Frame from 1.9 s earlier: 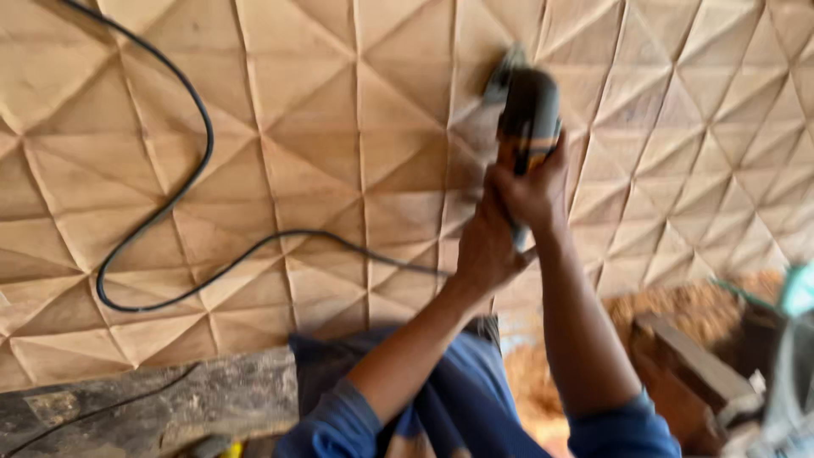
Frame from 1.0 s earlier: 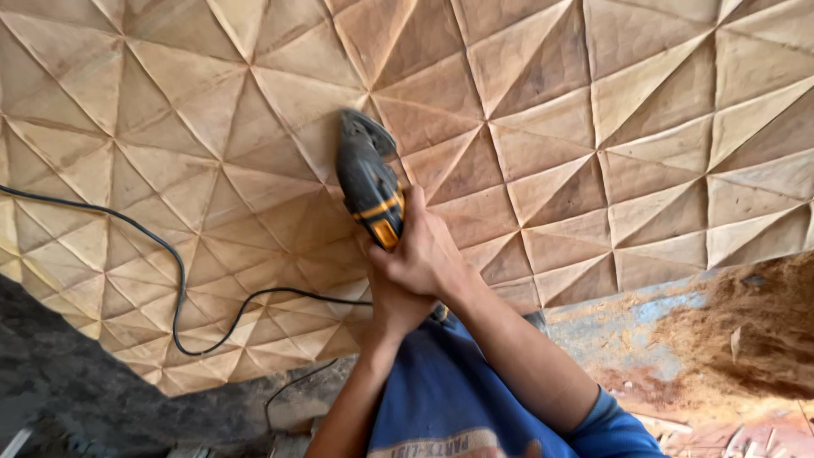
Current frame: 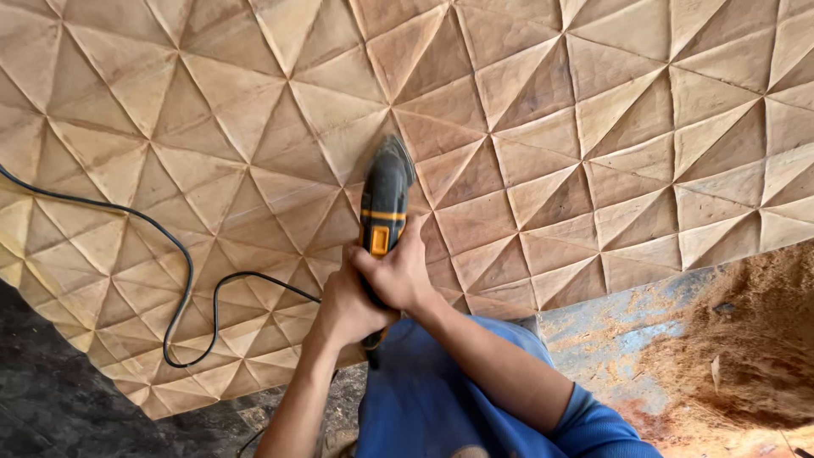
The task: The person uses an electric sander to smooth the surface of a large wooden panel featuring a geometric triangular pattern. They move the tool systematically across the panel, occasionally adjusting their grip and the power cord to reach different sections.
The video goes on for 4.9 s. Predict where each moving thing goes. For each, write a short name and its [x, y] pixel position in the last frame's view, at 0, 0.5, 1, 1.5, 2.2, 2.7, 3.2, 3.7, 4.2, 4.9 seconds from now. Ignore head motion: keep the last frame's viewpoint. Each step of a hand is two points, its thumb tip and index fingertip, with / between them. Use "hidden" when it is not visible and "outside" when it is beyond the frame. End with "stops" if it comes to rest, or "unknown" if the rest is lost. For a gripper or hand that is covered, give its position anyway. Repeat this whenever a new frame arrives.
black and orange electric sander: [383, 216] [369, 210] [366, 197] [369, 203] [407, 184] [421, 193] [423, 180] [436, 182] [414, 155] [394, 197]
left hand: [400, 299]/[372, 249] [374, 299]/[355, 244] [366, 292]/[353, 243] [393, 280]/[376, 232] [436, 261]/[401, 227] [442, 268]/[398, 228] [448, 264]/[405, 228] [454, 257]/[412, 223] [446, 236]/[408, 208] [433, 266]/[401, 239]
right hand: [353, 244]/[392, 218] [338, 239]/[382, 216] [328, 226]/[372, 205] [343, 229]/[386, 198] [393, 219]/[411, 203] [402, 212]/[420, 202] [410, 208]/[429, 200] [423, 204]/[438, 193] [408, 193]/[419, 182] [382, 240]/[395, 219]

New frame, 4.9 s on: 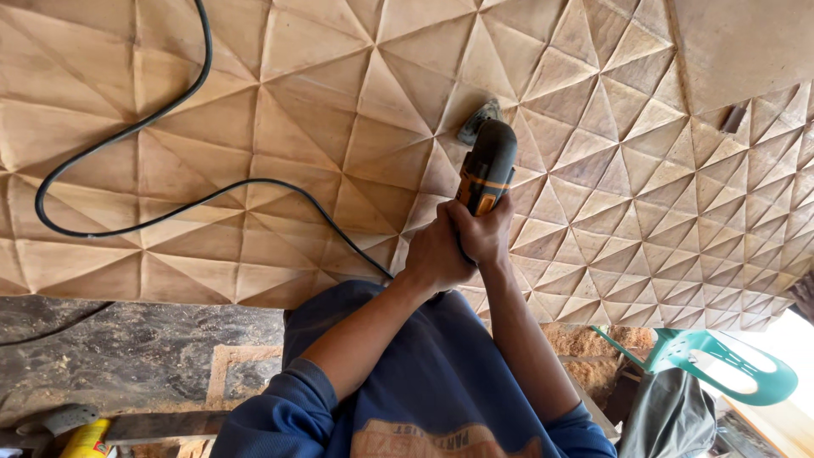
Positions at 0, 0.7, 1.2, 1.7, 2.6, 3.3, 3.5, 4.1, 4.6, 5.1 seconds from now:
black and orange electric sander: [485, 178] [478, 173] [486, 179] [502, 180] [469, 175] [479, 183] [477, 188] [489, 188] [499, 170] [482, 170]
left hand: [479, 253]/[453, 215] [489, 251]/[455, 214] [490, 253]/[462, 215] [492, 257]/[461, 217] [461, 255]/[461, 227] [463, 268]/[467, 227] [464, 271]/[466, 230] [471, 263]/[482, 218] [479, 255]/[481, 211] [461, 250]/[460, 192]
right hand: [452, 208]/[471, 196] [453, 203]/[477, 189] [453, 204]/[478, 186] [463, 203]/[476, 193] [454, 202]/[478, 193] [466, 203]/[473, 202] [461, 205]/[466, 203] [472, 193]/[483, 185] [475, 181]/[481, 182] [461, 180]/[469, 173]

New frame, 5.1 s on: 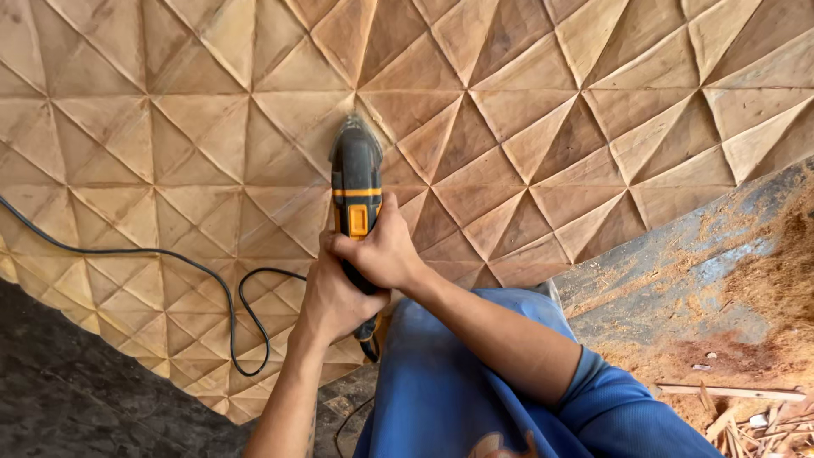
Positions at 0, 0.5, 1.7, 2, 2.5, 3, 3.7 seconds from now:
black and orange electric sander: [357, 198] [357, 193] [369, 197] [363, 197] [358, 195] [460, 126] [427, 47]
black power cord: [232, 331] [232, 331] [232, 331] [232, 331] [232, 331] [232, 331] [427, 257]
left hand: [387, 282]/[355, 234] [383, 286]/[349, 238] [396, 279]/[358, 239] [402, 266]/[388, 234] [410, 265]/[379, 231] [559, 264]/[510, 203] [438, 253]/[428, 253]
right hand: [330, 238]/[367, 199] [326, 237]/[360, 204] [343, 237]/[376, 202] [346, 237]/[377, 199] [350, 236]/[377, 195] [470, 189]/[470, 119] [476, 76]/[423, 37]

